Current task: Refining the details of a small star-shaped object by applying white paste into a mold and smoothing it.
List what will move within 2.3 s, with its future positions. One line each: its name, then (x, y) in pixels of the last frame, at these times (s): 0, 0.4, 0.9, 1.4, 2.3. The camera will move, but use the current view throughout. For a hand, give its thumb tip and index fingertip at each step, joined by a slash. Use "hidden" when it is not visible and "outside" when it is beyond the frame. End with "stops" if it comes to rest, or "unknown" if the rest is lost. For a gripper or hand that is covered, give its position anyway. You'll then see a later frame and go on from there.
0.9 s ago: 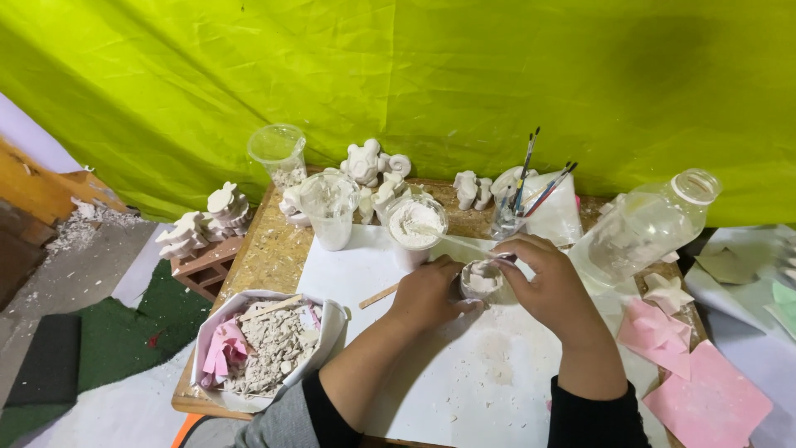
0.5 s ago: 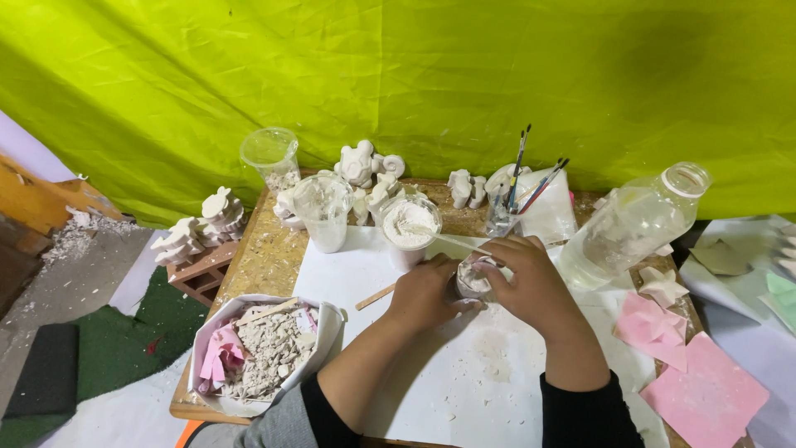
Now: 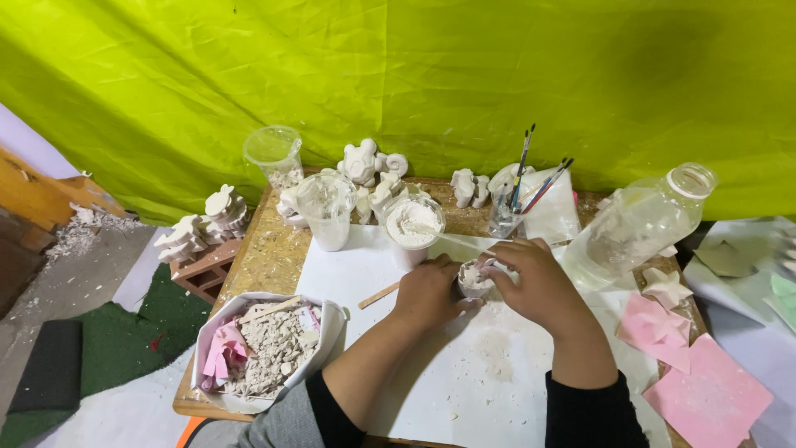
right hand: (493, 271)/(480, 268) (485, 267)/(474, 265) (480, 269)/(465, 266) (482, 262)/(473, 258) (490, 258)/(477, 251)

